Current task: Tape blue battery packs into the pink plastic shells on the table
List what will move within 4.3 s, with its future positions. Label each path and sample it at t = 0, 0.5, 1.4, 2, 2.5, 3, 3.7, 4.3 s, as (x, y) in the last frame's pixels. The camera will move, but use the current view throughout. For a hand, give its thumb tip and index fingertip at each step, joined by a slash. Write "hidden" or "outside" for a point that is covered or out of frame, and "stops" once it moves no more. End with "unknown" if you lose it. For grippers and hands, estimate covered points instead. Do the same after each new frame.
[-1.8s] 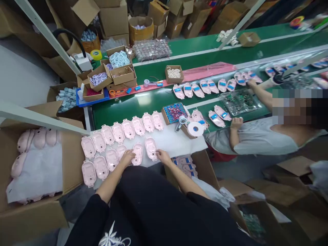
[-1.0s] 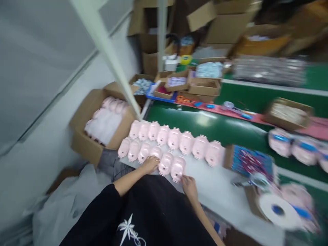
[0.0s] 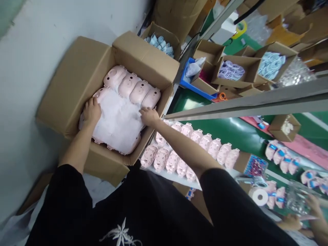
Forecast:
pink plastic shell: (99, 96) (85, 112) (243, 198) (235, 189) (240, 192) (234, 185) (242, 193) (242, 193)
pink plastic shell: (151, 98) (152, 99) (255, 202) (270, 204) (274, 209) (247, 190) (247, 193) (247, 193)
white tape roll: (260, 197) (260, 197) (260, 197) (260, 197) (260, 197) (260, 197) (260, 197) (265, 192)
left hand: (99, 106)/(96, 99) (67, 119)/(66, 113) (232, 189)/(221, 178) (224, 188)/(217, 176) (232, 178)/(228, 175) (217, 186)/(220, 180) (228, 202)/(220, 200) (270, 200)/(276, 200)
right hand: (141, 116)/(139, 113) (140, 104)/(140, 106) (240, 198)/(233, 195) (250, 199)/(246, 196) (249, 185)/(246, 182) (227, 186)/(228, 182) (244, 204)/(242, 201) (261, 209)/(255, 207)

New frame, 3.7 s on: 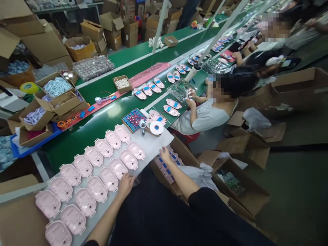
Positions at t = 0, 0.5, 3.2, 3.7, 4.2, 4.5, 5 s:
white tape roll: (156, 127) (156, 128) (113, 224) (114, 211) (116, 202) (118, 198) (126, 186)
blue battery pack: hidden hidden hidden (146, 127) (149, 139) (150, 145) (152, 151)
left hand: (135, 175)/(134, 180) (155, 133)/(158, 128) (127, 218)/(109, 226) unknown
right hand: (159, 149)/(160, 147) (162, 141)/(161, 144) unknown

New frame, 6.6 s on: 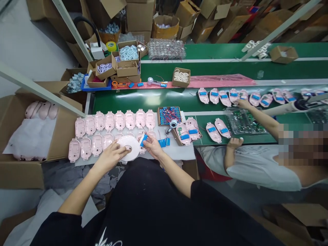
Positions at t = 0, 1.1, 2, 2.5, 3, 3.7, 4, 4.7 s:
white tape roll: (128, 148) (111, 162) (123, 150) (129, 150) (129, 152) (130, 152) (129, 151) (105, 152)
blue battery pack: (143, 140) (151, 137) stops
blue battery pack: (167, 141) (167, 141) (169, 140) (170, 141) (172, 149) (152, 149) (145, 148) (143, 134)
left hand: (119, 153)/(130, 150) (111, 172)/(113, 164) (125, 159)/(124, 153) (129, 158)/(132, 154) (127, 159)/(131, 155) (125, 158)/(133, 155) (124, 157)/(133, 154) (109, 160)/(109, 153)
right hand: (142, 142)/(143, 134) (153, 139)/(148, 138) (167, 143)/(170, 143) (167, 143)/(170, 143) (172, 145)/(168, 142) (147, 151)/(147, 147) (142, 150)/(142, 146) (142, 137)/(141, 131)

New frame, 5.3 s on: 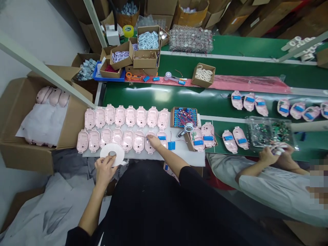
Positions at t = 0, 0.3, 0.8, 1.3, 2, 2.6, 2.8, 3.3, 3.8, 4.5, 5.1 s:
white tape roll: (112, 154) (124, 148) (112, 148) (107, 155) (126, 140) (128, 144) (127, 145) (129, 144) (140, 149) (127, 158) (105, 162)
blue battery pack: (173, 146) (173, 146) (173, 146) (173, 146) (173, 146) (173, 146) (174, 144) (173, 144) (158, 144) (155, 127) (137, 138)
left hand: (117, 163)/(115, 156) (129, 157)/(126, 151) (117, 156)/(114, 149) (114, 163)/(109, 155) (127, 151)/(129, 143) (129, 156)/(129, 147) (129, 156)/(129, 147) (130, 155)/(130, 145) (133, 159)/(143, 152) (124, 168)/(129, 160) (109, 172)/(108, 163)
right hand: (152, 141)/(147, 136) (142, 148)/(141, 139) (140, 145)/(139, 143) (147, 143)/(145, 143) (137, 163)/(137, 165) (176, 141)/(175, 138) (178, 144)/(173, 145) (173, 145)/(175, 141) (159, 152)/(158, 141) (151, 129)/(153, 125) (140, 140)/(136, 137)

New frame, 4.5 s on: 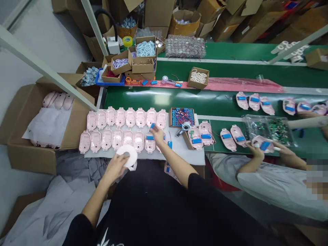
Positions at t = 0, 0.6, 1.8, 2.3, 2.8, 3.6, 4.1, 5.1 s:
white tape roll: (127, 156) (105, 160) hidden hidden (131, 141) (129, 150) (101, 161) (91, 152)
blue battery pack: (153, 126) (136, 138) stops
blue battery pack: (170, 145) (170, 145) (170, 144) (170, 142) (172, 141) (142, 144) (128, 135) (127, 136)
left hand: (124, 165)/(129, 158) (109, 170)/(108, 161) unknown
right hand: (149, 128)/(151, 124) (139, 139)/(136, 137) (176, 130)/(176, 129) (172, 144)/(169, 145) (173, 146)/(170, 140) (139, 150)/(139, 140) (125, 134)/(125, 128) (126, 137)/(124, 135)

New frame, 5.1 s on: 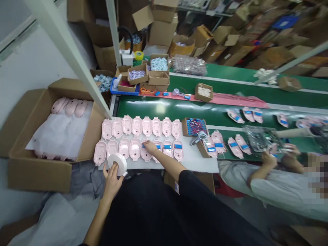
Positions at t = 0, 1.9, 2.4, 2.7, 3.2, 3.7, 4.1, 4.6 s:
white tape roll: (117, 164) hidden (148, 160) (167, 153) (169, 154) (132, 169) (108, 179) (102, 178)
blue battery pack: hidden hidden (208, 119) (210, 143) (186, 151) (158, 137) (133, 146) hidden
right hand: (147, 147)/(143, 145) (195, 119)/(195, 121) (214, 119)/(207, 119) (217, 137)/(208, 138) (186, 150)/(182, 146) (158, 137)/(159, 131) (137, 147)/(135, 146) unknown

